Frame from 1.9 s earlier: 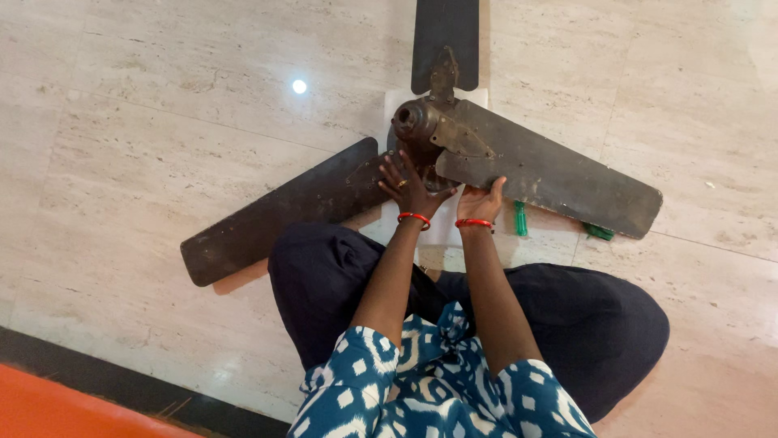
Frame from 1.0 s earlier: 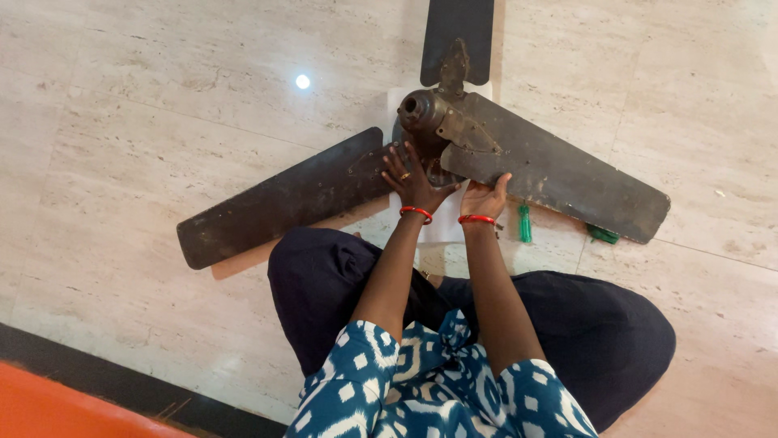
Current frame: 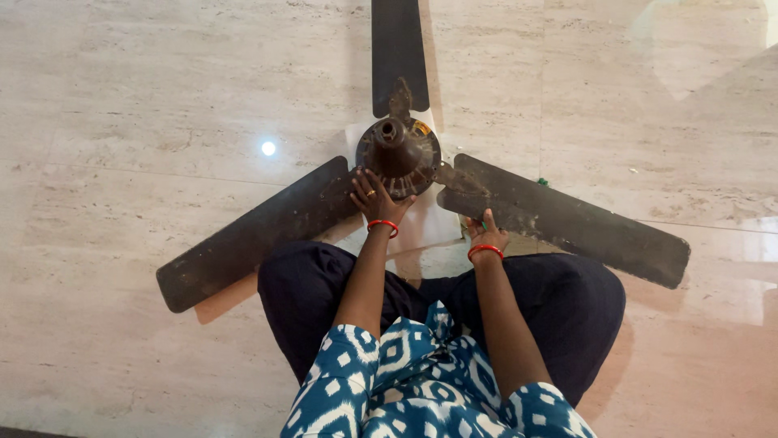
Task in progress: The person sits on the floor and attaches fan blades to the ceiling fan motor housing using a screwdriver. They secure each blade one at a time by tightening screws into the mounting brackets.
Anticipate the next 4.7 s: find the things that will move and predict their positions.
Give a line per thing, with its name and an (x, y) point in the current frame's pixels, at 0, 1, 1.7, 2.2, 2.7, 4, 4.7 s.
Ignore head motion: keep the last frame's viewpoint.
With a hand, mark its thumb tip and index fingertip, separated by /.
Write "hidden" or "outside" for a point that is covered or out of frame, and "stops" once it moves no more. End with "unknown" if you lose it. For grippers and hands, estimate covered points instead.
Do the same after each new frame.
detached dark fan blade: (565, 220) (617, 197) (602, 212) (563, 212) (541, 209) (544, 198) (541, 200)
left hand: (417, 198)/(365, 169) (454, 226)/(456, 209) (458, 223)/(461, 219) (435, 213)/(434, 206) (427, 219)/(429, 217) stops
right hand: (488, 210)/(493, 214) (572, 185)/(569, 188) (552, 200)/(549, 202) (486, 205)/(487, 208) (482, 203)/(481, 209) (469, 234)/(486, 211) (482, 232)/(486, 228)

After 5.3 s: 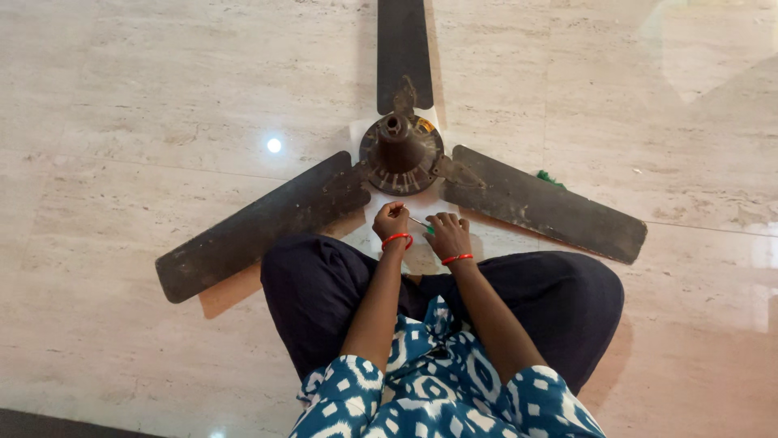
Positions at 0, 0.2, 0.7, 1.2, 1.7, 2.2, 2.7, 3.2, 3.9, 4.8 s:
green-handled screwdriver: (429, 227) (424, 234) (438, 254) (436, 260) (439, 254) (431, 229) (439, 215) (425, 222) (400, 220) (400, 218)
left hand: (403, 207)/(400, 204) (408, 208)/(404, 204) (444, 225)/(445, 213) (446, 246)/(444, 219) (436, 264)/(441, 250) (433, 234)/(433, 225) (439, 225)/(441, 211) (419, 228)/(422, 214) (423, 227)/(425, 216) (427, 227)/(426, 217)
right hand: (426, 235)/(429, 219) (426, 229)/(429, 216) (446, 219)/(445, 216) (450, 219)/(447, 215) (474, 219)/(470, 215) (483, 209)/(480, 224) (465, 224)/(464, 217) (437, 228)/(432, 217) (440, 224)/(433, 221) (443, 224)/(435, 217)

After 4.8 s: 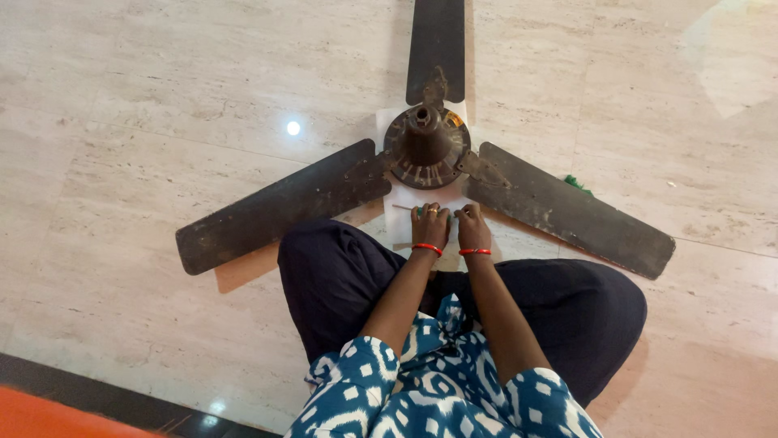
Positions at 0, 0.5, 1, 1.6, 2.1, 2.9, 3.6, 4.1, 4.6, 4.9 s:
green-handled screwdriver: (421, 211) (436, 220) stops
small metal screw: hidden (495, 204) (497, 166) (478, 159) hidden hidden hidden hidden hidden hidden
left hand: (447, 221)/(446, 211) (472, 198)/(463, 198) (481, 196)/(477, 209) (482, 200)/(482, 211) (486, 198)/(485, 211) (484, 198)/(486, 203) (440, 151)/(422, 94) (445, 162)/(423, 110) (450, 160)/(421, 112) (448, 159)/(411, 120)
right hand: (463, 220)/(456, 212) (498, 209)/(500, 199) (503, 171)/(501, 162) (485, 161)/(481, 155) (483, 159)/(476, 155) (482, 159)/(478, 150) (521, 224)/(531, 229) (517, 218)/(530, 221) (518, 211)/(529, 215) (521, 208)/(533, 210)

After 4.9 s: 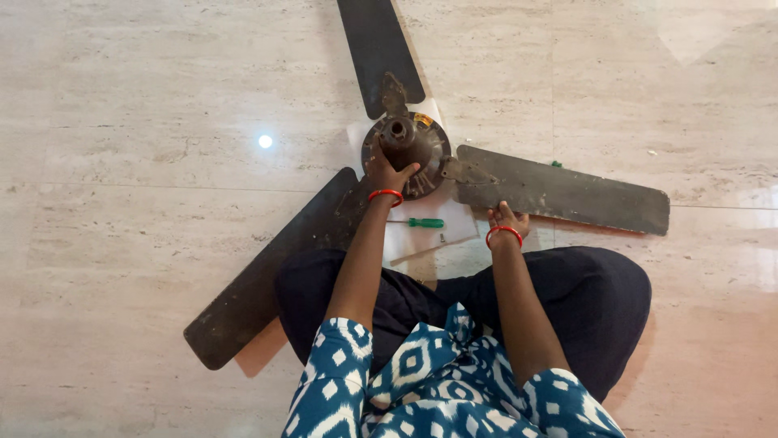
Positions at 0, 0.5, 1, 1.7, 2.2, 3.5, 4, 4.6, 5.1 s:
detached dark fan blade: (559, 191) (586, 186) (620, 183) (605, 181) (595, 187) (580, 189) (580, 190) (575, 189) (585, 187)
left hand: (420, 164)/(375, 131) (453, 184)/(462, 166) (443, 165)/(453, 139) (454, 153)/(449, 153) (453, 157)/(450, 157) (450, 158)/(454, 158) (448, 150)/(449, 150) stops
right hand: (501, 200)/(514, 199) (507, 201)/(524, 201) (510, 198)/(533, 194) (509, 198)/(526, 196) (508, 199)/(524, 199) (506, 200)/(520, 200) stops

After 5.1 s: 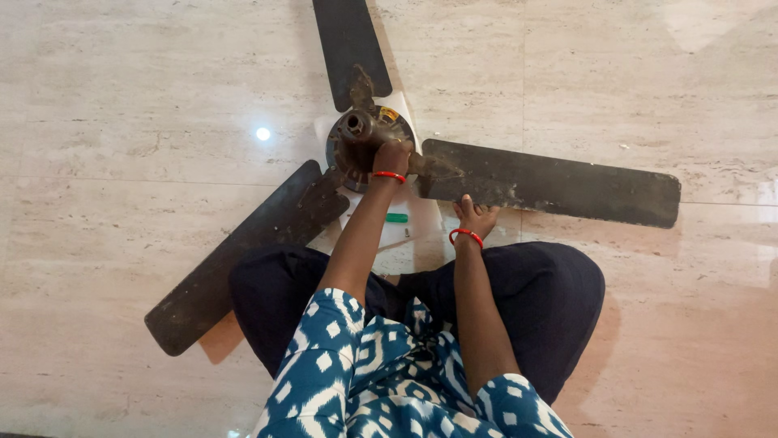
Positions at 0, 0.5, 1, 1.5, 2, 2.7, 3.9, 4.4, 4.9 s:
detached dark fan blade: (545, 183) (546, 182) (543, 183) (528, 185) (523, 184) (518, 186) (531, 193) (542, 195) (545, 195)
green-handled screwdriver: (393, 218) (393, 218) (393, 218) (393, 218) (393, 218) (391, 215) (430, 158) (425, 156) (424, 155)
left hand: (409, 150)/(410, 150) (412, 153)/(412, 155) (415, 154)/(408, 154) (409, 154)/(409, 153) (408, 157)/(411, 156) (405, 163)/(406, 143) (427, 191)/(426, 173) (432, 200)/(431, 187) (433, 201)/(433, 184)
right hand: (465, 197)/(480, 197) (465, 196)/(480, 198) (463, 196)/(477, 197) (462, 197)/(478, 196) (450, 204)/(450, 207) (390, 220)/(390, 210) (430, 164)/(427, 152) (425, 163)/(420, 151) (425, 161)/(419, 152)

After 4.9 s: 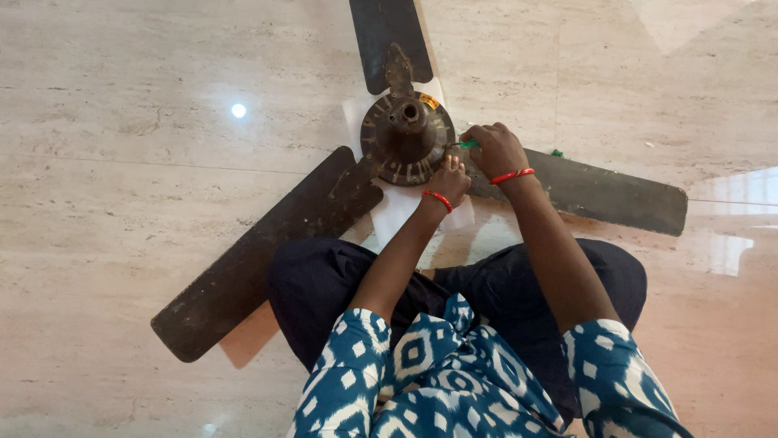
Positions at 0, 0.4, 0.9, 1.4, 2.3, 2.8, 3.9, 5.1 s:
detached dark fan blade: (566, 187) (568, 188) (564, 190) (554, 189) (548, 192) (544, 193) (549, 190) (558, 193)
green-handled screwdriver: (466, 144) (466, 143) (468, 143) (488, 140) (466, 133) (450, 180) (442, 227) (442, 227)
left hand: (460, 190)/(461, 172) (462, 194)/(460, 174) (461, 189)/(461, 165) (458, 182)/(458, 166) (452, 177)/(452, 161) (436, 189)/(439, 184) (436, 195)/(434, 188) (465, 205)/(455, 168)
right hand: (472, 151)/(466, 140) (472, 148)/(466, 138) (476, 148)/(470, 139) (491, 148)/(491, 139) (467, 146)/(470, 139) (459, 192)/(458, 187) (512, 213)/(523, 205) (458, 149)/(455, 141)

